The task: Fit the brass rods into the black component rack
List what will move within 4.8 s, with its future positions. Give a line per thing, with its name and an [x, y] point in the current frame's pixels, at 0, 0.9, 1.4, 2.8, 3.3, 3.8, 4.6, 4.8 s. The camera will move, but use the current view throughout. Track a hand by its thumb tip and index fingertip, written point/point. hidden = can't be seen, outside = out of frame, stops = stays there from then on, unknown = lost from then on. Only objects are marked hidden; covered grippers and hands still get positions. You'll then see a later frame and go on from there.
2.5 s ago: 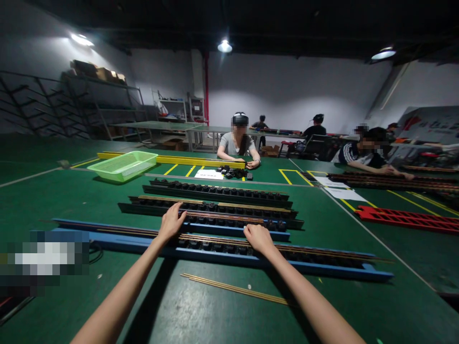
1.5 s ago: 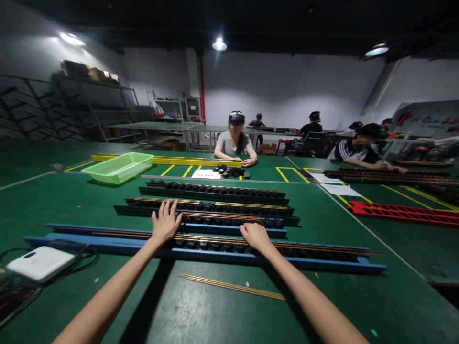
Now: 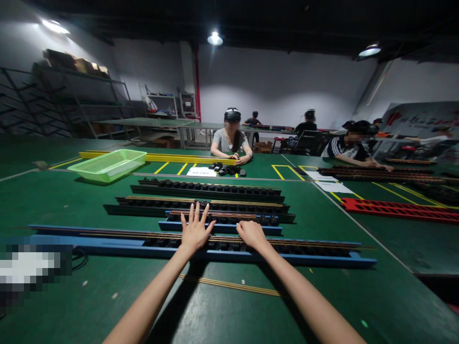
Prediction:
left hand: [215, 221]/[209, 205] [234, 224]/[228, 205] [236, 223]/[233, 205] [238, 226]/[236, 209] [239, 226]/[236, 210] [238, 225]/[236, 209] [237, 224]/[232, 220] [237, 225]/[232, 227]
right hand: [240, 223]/[241, 231] [240, 224]/[242, 231] [240, 223]/[242, 229] [243, 216]/[247, 202] [252, 218]/[256, 205] [263, 216]/[268, 204] [275, 215]/[279, 202] [281, 214]/[288, 205]

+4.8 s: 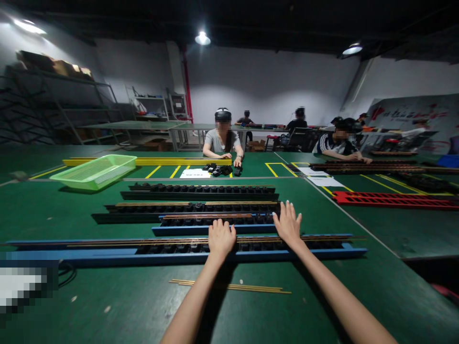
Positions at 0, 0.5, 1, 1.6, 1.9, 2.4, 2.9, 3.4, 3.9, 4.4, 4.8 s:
left hand: [232, 225]/[227, 228] [235, 230]/[227, 232] [234, 233]/[227, 231] [234, 234]/[227, 231] [234, 234]/[227, 231] [234, 236]/[227, 232] [235, 236]/[228, 234] [233, 228]/[228, 234] stops
right hand: [275, 212]/[281, 202] [287, 210]/[293, 201] [295, 212]/[300, 202] [305, 216]/[308, 205] [305, 216]/[305, 206] [311, 216]/[311, 210] [313, 215]/[313, 209] [317, 216]/[318, 211] [309, 219]/[311, 213] [303, 218]/[307, 213] [303, 221]/[306, 216]

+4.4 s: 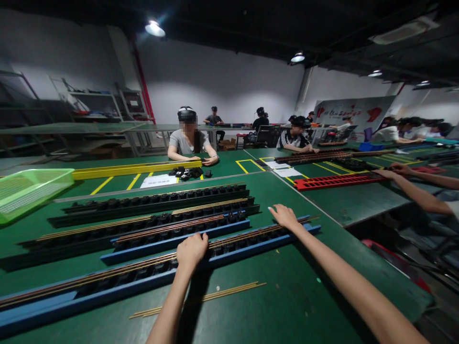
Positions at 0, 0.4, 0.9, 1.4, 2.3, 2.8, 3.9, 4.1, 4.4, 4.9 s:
left hand: [205, 234]/[201, 242] [206, 233]/[201, 244] [205, 234]/[201, 244] [204, 233]/[200, 244] [205, 234]/[200, 244] [208, 237]/[200, 244] [208, 241]/[199, 242] stops
right hand: [272, 209]/[274, 204] [272, 213]/[274, 207] [263, 208]/[266, 199] [258, 212]/[264, 201] [240, 216]/[246, 202] [232, 218]/[238, 204] [216, 223]/[216, 208] [213, 219]/[214, 205] [208, 222]/[209, 207] [205, 223]/[206, 208]

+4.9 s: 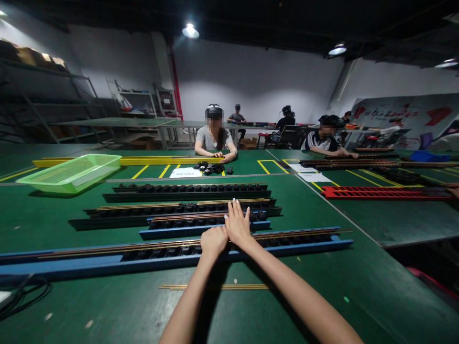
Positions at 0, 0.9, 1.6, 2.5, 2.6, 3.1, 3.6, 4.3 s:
left hand: [228, 237]/[222, 232] [220, 226]/[220, 221] [221, 219]/[217, 203] [210, 218]/[203, 204] [210, 218]/[202, 204] [205, 218]/[199, 205] [192, 215]/[187, 200] [172, 216]/[164, 205]
right hand: [227, 216]/[229, 203] [222, 234]/[224, 226] [222, 224]/[225, 231] stops

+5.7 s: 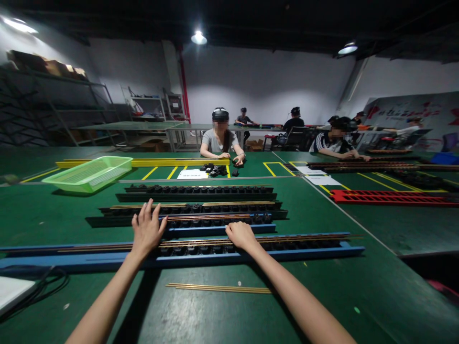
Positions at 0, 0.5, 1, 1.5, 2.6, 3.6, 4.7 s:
left hand: [166, 217]/[161, 204] [180, 219]/[174, 205] [182, 222]/[184, 206] [195, 218]/[190, 203] [215, 223]/[212, 206] [223, 221]/[220, 205] [227, 220]/[228, 206]

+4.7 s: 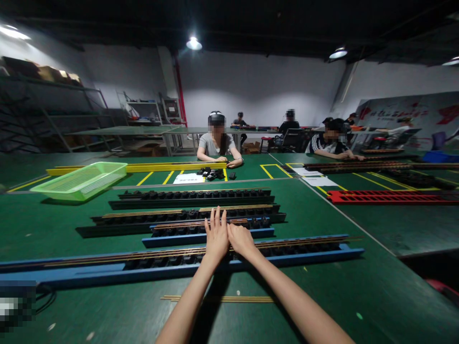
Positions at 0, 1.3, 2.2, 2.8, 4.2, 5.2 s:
left hand: [224, 226]/[226, 211] [235, 225]/[234, 210] [240, 228]/[238, 214] [246, 241]/[241, 233] stops
right hand: [229, 229]/[229, 232] [233, 219]/[232, 223] [250, 218]/[247, 214] [249, 222]/[247, 220] [266, 221]/[266, 222] [276, 223]/[276, 223]

